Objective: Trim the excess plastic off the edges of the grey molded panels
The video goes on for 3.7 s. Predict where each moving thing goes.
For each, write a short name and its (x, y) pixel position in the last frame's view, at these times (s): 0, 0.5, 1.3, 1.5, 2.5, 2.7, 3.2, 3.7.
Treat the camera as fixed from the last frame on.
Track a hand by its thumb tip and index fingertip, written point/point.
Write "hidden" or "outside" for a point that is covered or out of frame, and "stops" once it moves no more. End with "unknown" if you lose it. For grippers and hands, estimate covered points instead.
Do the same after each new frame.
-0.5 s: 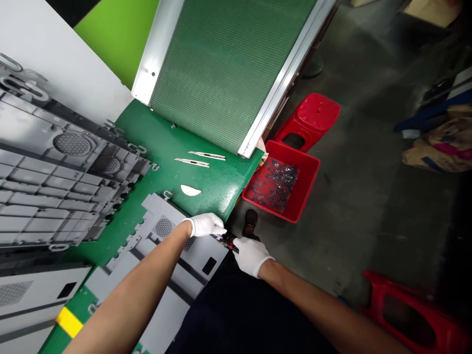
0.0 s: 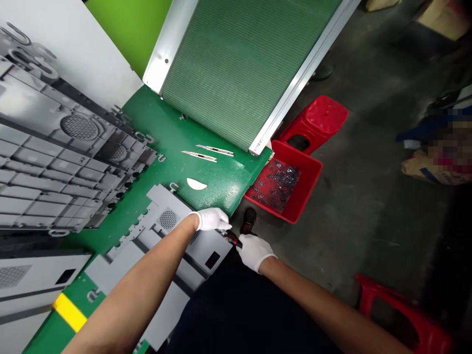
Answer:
grey molded plastic panel: (162, 267) (157, 269) (151, 272) (151, 273) (161, 273) (163, 273) (157, 285) (149, 286)
black and red cutting pliers: (233, 239) (233, 239) (234, 239) (232, 238) (247, 237) (228, 231) (195, 218) (189, 217)
right hand: (237, 247)/(240, 246) (239, 245)/(243, 244) (235, 247)/(240, 245) (235, 245)/(239, 244) (246, 244)/(250, 248) (227, 235)/(233, 240) (187, 220)/(201, 228) (180, 219)/(196, 225)

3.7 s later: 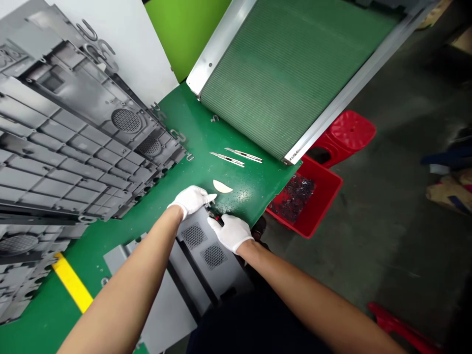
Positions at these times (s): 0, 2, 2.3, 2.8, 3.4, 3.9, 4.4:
grey molded plastic panel: (179, 285) hidden hidden hidden (166, 270) (167, 267) (174, 262)
black and red cutting pliers: (216, 217) hidden hidden hidden (253, 250) (246, 237) (245, 236)
right hand: (210, 219)/(221, 227) (291, 256)/(287, 274) (297, 245)/(297, 263) (282, 231)/(286, 249) (253, 252)/(262, 266) (241, 240)/(251, 246) (242, 238)/(251, 243)

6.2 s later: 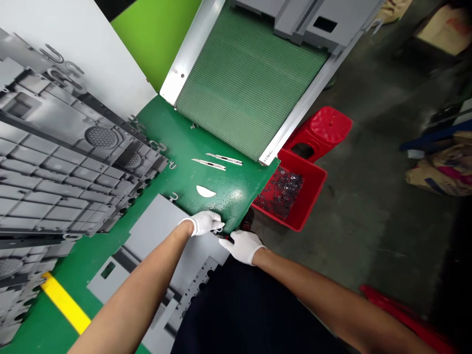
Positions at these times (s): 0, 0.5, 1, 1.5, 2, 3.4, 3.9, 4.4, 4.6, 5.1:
grey molded plastic panel: (159, 273) (158, 275) (157, 274) (156, 274) (155, 274) (157, 271) (170, 266) (168, 282) stops
black and red cutting pliers: (226, 237) (225, 235) (225, 236) (225, 235) (225, 234) hidden (245, 242) (215, 219) (199, 220) (193, 225)
left hand: (227, 226)/(218, 231) (225, 225)/(217, 230) (225, 224)/(216, 229) (225, 223)/(215, 228) (225, 224)/(214, 228) (242, 208)/(239, 210) (179, 185)/(172, 194) (193, 200)/(183, 209) (189, 203)/(182, 211) (190, 203)/(184, 213)

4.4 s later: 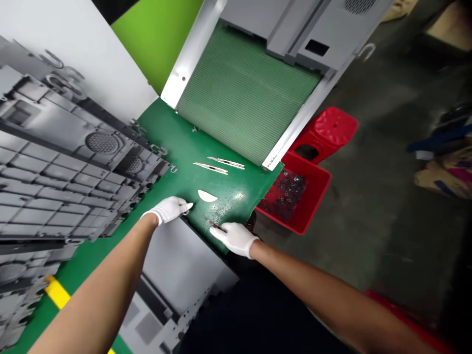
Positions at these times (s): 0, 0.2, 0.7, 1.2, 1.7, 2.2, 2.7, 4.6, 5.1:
grey molded plastic panel: (170, 290) (172, 292) (169, 294) (168, 295) (168, 295) (164, 296) (165, 297) (167, 266) (139, 286)
black and red cutting pliers: (217, 226) (201, 226) (196, 230) (194, 228) (193, 226) (189, 225) (193, 221) (245, 236) (216, 206)
left hand: (195, 206)/(185, 215) (190, 210)/(184, 217) (192, 210)/(186, 219) (192, 212)/(186, 220) (191, 212)/(186, 219) (188, 213)/(183, 219) (190, 211)/(185, 217) (168, 202)/(165, 209) unknown
right hand: (212, 229)/(221, 240) (196, 230)/(206, 236) (188, 234)/(202, 238) (185, 234)/(200, 237) (185, 230)/(202, 235) (179, 229)/(194, 234) (183, 226)/(199, 231) (240, 237)/(245, 250) (208, 174)/(213, 172)

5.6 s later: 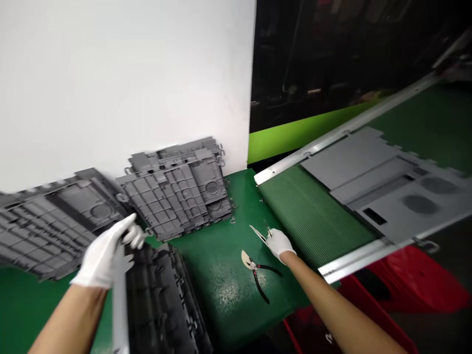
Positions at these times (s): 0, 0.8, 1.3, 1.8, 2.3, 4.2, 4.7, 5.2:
grey molded plastic panel: (151, 300) (134, 338) (134, 337) (135, 339) (139, 338) outside stops
metal scalpel knife: (270, 231) (108, 256) (116, 253) (118, 253) (120, 256) hidden hidden outside
left hand: (143, 215)/(131, 239) (121, 222)/(132, 243) (125, 221)/(135, 241) (127, 220)/(137, 239) (129, 219)/(138, 239) (136, 235)/(142, 235) stops
right hand: (270, 238)/(268, 239) (113, 255)/(147, 252) (123, 254)/(152, 245) (126, 254)/(151, 246) (126, 259)/(157, 247) unknown

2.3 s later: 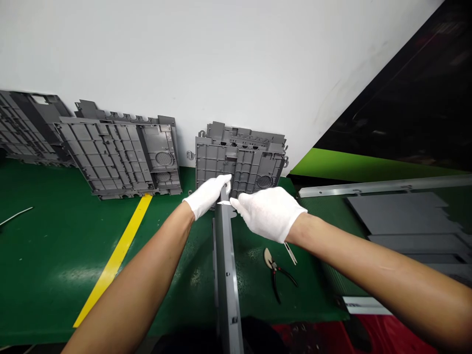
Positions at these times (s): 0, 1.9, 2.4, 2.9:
grey molded plastic panel: (227, 275) (232, 292) stops
metal scalpel knife: (230, 203) hidden hidden outside
left hand: (231, 174)/(228, 195) (238, 191)/(235, 193) stops

